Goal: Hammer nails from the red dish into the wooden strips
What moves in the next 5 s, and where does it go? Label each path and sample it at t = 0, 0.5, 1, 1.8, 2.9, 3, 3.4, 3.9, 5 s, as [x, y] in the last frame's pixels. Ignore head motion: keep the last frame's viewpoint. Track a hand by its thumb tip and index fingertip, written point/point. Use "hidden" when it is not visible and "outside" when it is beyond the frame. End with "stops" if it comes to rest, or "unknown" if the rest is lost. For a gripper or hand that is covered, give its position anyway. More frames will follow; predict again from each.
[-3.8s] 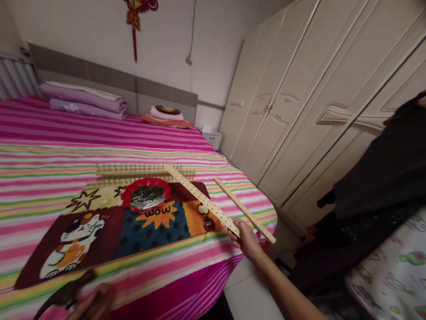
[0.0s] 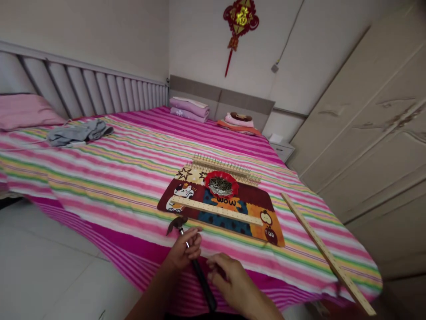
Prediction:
claw hammer with black grip: [192, 258] [228, 248] [293, 266] [297, 270] [299, 268] [298, 268] [298, 266] [299, 265] [299, 270]
left hand: [197, 229]/[201, 229] [236, 251]/[235, 236] [232, 216]/[233, 209] [235, 224]/[234, 217] [229, 196]/[227, 195] [225, 191]/[224, 191] [228, 187]/[226, 188] [227, 186]/[226, 189] [271, 216]/[260, 214]
right hand: [211, 274]/[203, 268] [229, 265]/[227, 262] [288, 262]/[286, 269] [293, 264]/[291, 271] [293, 263]/[290, 273] [293, 263]/[290, 273] [294, 262]/[286, 269] [294, 261]/[287, 268] [299, 261]/[289, 267]

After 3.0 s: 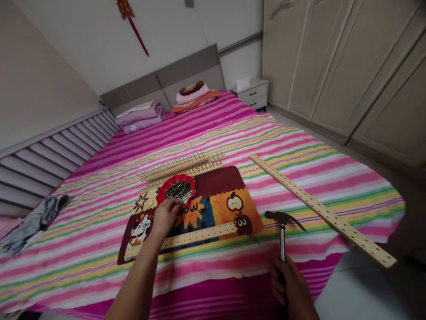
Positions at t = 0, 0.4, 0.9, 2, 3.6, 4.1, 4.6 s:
claw hammer with black grip: [282, 254] [282, 252] [281, 252] [281, 260] [250, 254] [271, 258] [273, 253]
metal nail: hidden hidden hidden [214, 218] [229, 223] hidden hidden
left hand: [178, 205]/[179, 203] [186, 193]/[187, 194] [184, 193]/[186, 195] [218, 219]/[215, 216] [229, 223]/[232, 226] [228, 225]/[231, 221] [186, 193]/[188, 194]
right hand: [272, 255]/[276, 264] [273, 253]/[271, 260] [271, 253]/[271, 260] [276, 251]/[272, 258] [251, 264]/[242, 238] [267, 254]/[270, 238] [270, 253]/[269, 243]

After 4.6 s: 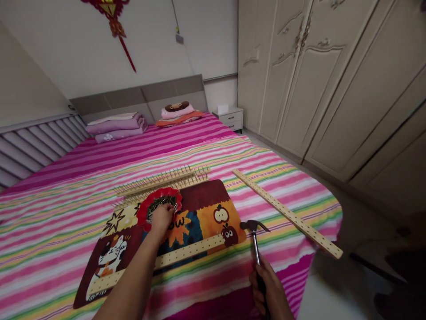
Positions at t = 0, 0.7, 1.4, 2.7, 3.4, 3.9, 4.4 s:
metal nail: hidden [174, 207] [210, 235] hidden hidden hidden hidden
left hand: [172, 208]/[173, 208] [177, 208]/[175, 208] [211, 233]/[211, 233] [209, 238]/[211, 233] [167, 217]/[169, 217] [164, 212]/[163, 216] [175, 228]/[174, 220]
right hand: [256, 261]/[254, 254] [256, 261]/[253, 253] [257, 263]/[252, 252] [254, 261]/[256, 242] stops

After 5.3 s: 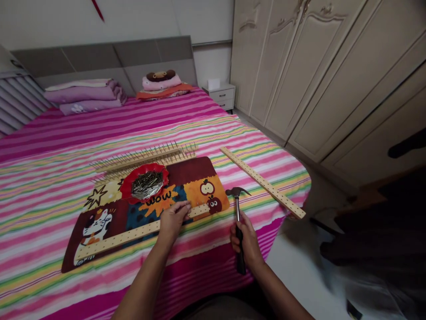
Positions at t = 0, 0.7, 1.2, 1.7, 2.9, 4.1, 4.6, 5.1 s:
claw hammer with black grip: [238, 224] [231, 229] [214, 231] hidden [236, 218] [236, 216] [237, 217] [231, 224]
metal nail: hidden hidden hidden hidden [152, 184] [176, 204] [185, 208] [188, 210]
left hand: [192, 205]/[190, 203] [194, 207]/[195, 209] [193, 208]/[194, 213] [192, 209]/[194, 208] [153, 185]/[152, 188] [178, 205]/[176, 202] [188, 206]/[184, 206] [187, 210]/[188, 210]
right hand: [237, 221]/[239, 209] [229, 227]/[229, 212] [215, 238]/[205, 219] unknown

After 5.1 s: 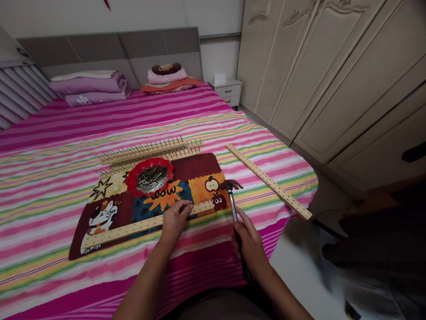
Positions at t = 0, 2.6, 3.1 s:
metal nail: [192, 205] [182, 207] [184, 207]
left hand: [191, 205]/[192, 205] [184, 206]/[181, 206] [185, 205]/[183, 206]

